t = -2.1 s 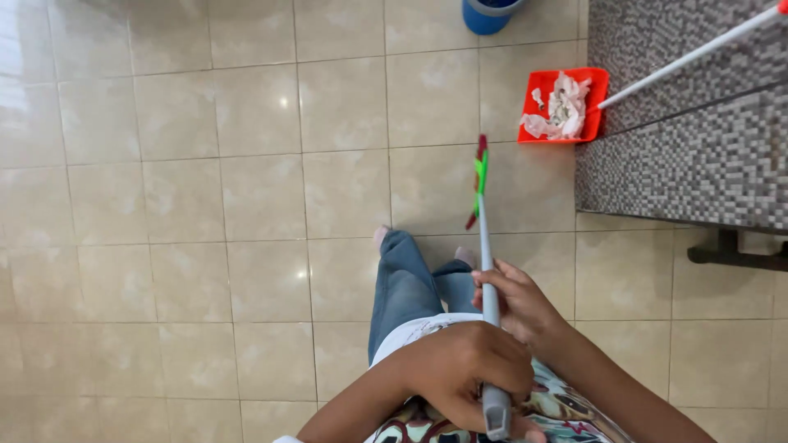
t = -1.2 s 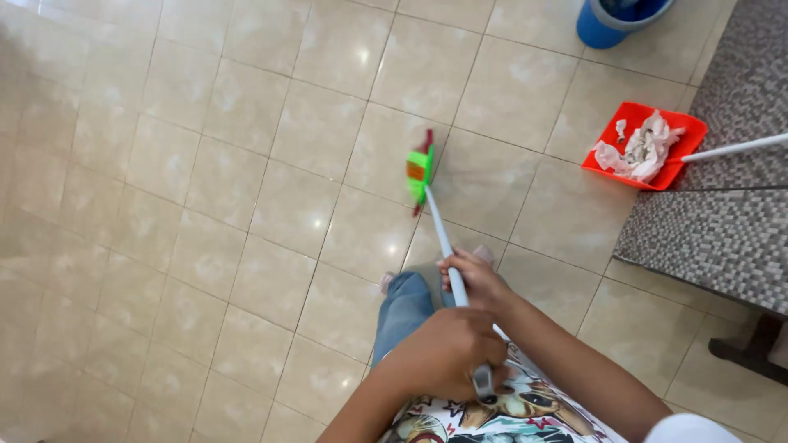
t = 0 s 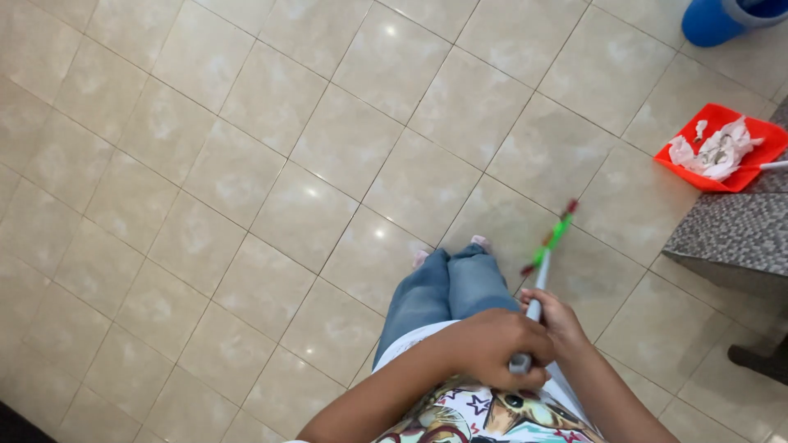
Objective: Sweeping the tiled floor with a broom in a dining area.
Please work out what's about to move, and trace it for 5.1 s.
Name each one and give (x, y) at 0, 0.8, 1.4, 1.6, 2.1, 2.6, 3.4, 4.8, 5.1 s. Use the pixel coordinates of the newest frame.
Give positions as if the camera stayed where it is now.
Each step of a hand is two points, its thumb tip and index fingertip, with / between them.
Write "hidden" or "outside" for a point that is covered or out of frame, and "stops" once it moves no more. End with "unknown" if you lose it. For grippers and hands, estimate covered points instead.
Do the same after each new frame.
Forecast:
broom with green head and grey handle: (543, 273) (392, 232) (398, 311) (419, 250) (332, 398) (317, 397) outside (122, 441) outside
left hand: (540, 382)/(530, 373) (483, 378)/(460, 375) (485, 292)/(481, 297) (525, 289)/(515, 302) outside outside outside outside outside
right hand: (526, 293)/(527, 298) (419, 250)/(420, 249) (431, 300)/(435, 303) (453, 247)/(454, 249) (381, 383)/(383, 378) (348, 369)/(348, 368) outside (183, 407)/(188, 408) (156, 424)/(162, 424)

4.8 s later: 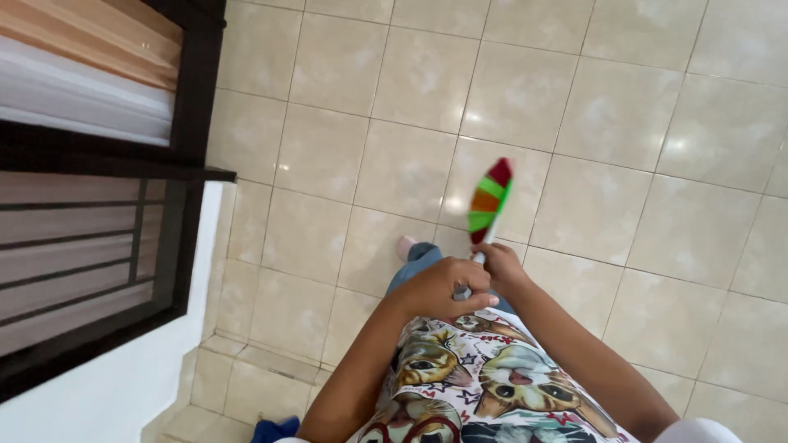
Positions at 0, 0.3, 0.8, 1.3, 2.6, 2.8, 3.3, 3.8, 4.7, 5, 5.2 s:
broom with green head and grey handle: (486, 240) (479, 214) (329, 199) (461, 187) (425, 7) outside outside outside outside outside outside
left hand: (491, 302)/(475, 299) (404, 255)/(391, 258) (389, 261)/(379, 264) (381, 231)/(370, 234) (409, 31)/(384, 40) (399, 38)/(381, 56) outside/(245, 9) outside outside outside outside
right hand: (476, 246)/(474, 249) (451, 225)/(452, 231) (350, 214)/(352, 223) (439, 202)/(444, 207) (424, 69)/(424, 77) (343, 55)/(342, 65) (293, 49)/(291, 56) (256, 7)/(259, 17) outside outside outside

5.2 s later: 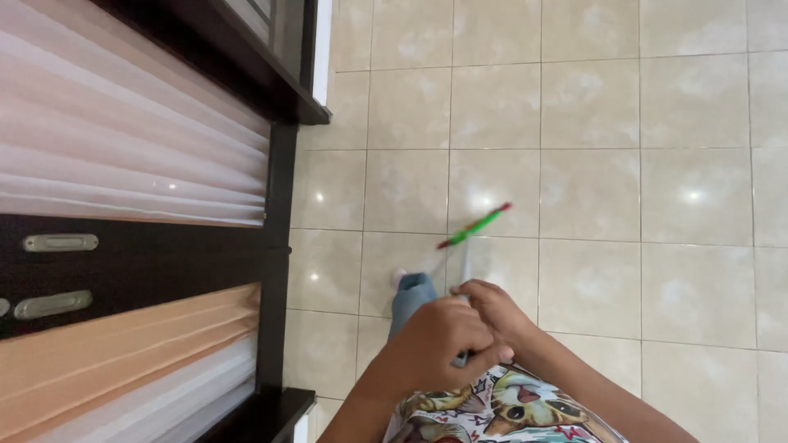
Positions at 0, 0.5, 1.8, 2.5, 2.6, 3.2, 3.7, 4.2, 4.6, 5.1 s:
broom with green head and grey handle: (467, 262) (374, 176) (510, 119) (564, 23) (513, 15) outside outside outside outside outside
left hand: (509, 356)/(480, 354) (443, 234)/(425, 235) (508, 137)/(491, 134) (653, 19)/(606, 41) (643, 42)/(600, 64) outside outside outside outside outside
right hand: (463, 281)/(457, 286) (418, 219)/(402, 204) (486, 163)/(487, 164) (540, 89)/(532, 96) (511, 86)/(501, 90) (475, 46)/(471, 52) outside/(437, 2) outside (585, 24)/(587, 30) outside

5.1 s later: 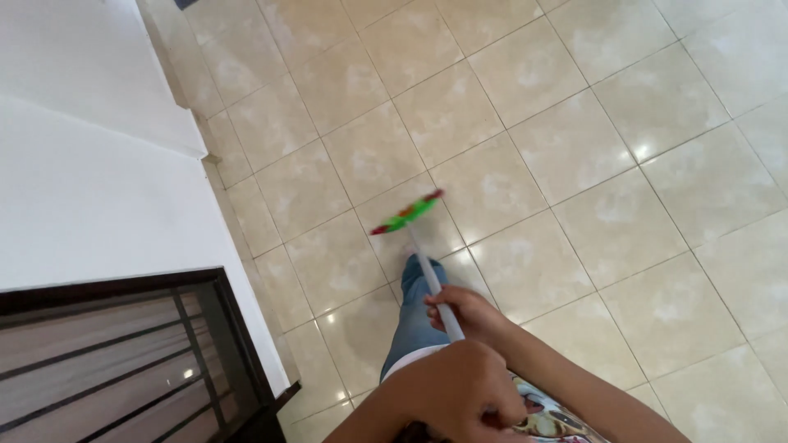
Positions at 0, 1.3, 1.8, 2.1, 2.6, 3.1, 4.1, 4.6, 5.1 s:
broom with green head and grey handle: (424, 261) (473, 119) (542, 90) (647, 179) outside (566, 46) hidden hidden hidden
left hand: outside/(469, 426) (423, 166)/(384, 157) (586, 121)/(551, 128) (635, 142)/(602, 147) outside (601, 32)/(559, 38) unknown
right hand: (434, 296)/(432, 298) (446, 166)/(448, 168) (502, 141)/(504, 142) (583, 196)/(583, 200) (597, 76)/(588, 79) (522, 97)/(520, 102) outside unknown

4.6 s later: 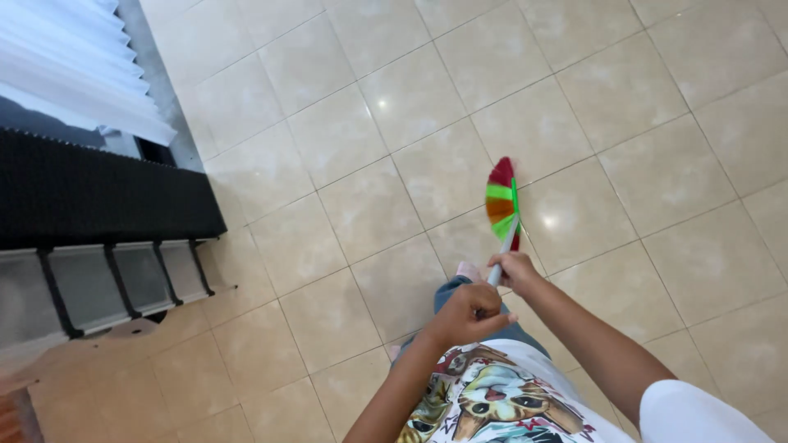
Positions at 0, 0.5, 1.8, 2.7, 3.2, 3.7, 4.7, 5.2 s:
broom with green head and grey handle: (507, 244) (760, 383) (780, 228) outside outside outside outside outside
left hand: (512, 321)/(477, 319) outside outside outside outside outside outside outside
right hand: (489, 261)/(494, 256) (639, 370)/(631, 365) (659, 243)/(654, 251) (786, 27)/(782, 35) (756, 117)/(759, 124) outside (367, 12)/(368, 16) outside

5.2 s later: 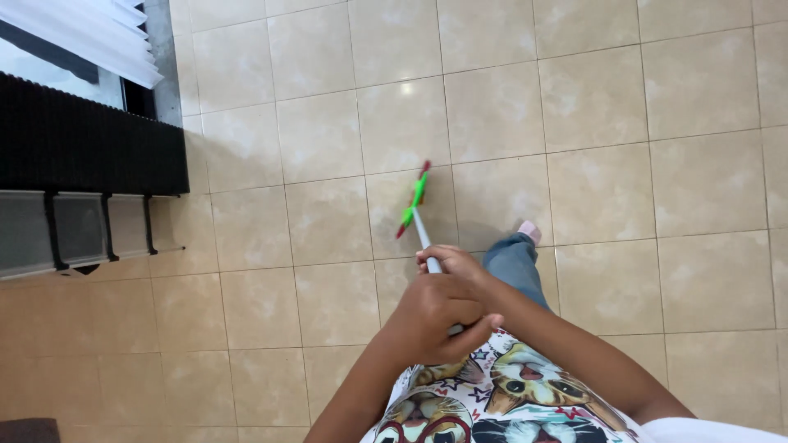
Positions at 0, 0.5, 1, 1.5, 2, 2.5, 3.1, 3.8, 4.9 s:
broom with green head and grey handle: (421, 231) (480, 138) (590, 70) (601, 95) (692, 31) outside outside outside outside
left hand: (497, 322)/(466, 332) (515, 176)/(492, 181) (617, 80)/(581, 90) (742, 145)/(723, 140) (739, 71)/(715, 65) outside outside outside outside
right hand: (425, 248)/(424, 252) (476, 172)/(480, 175) (546, 110)/(547, 114) (579, 142)/(573, 143) (628, 88)/(627, 95) outside outside/(668, 1) (679, 33)/(670, 35) (764, 121)/(759, 129)

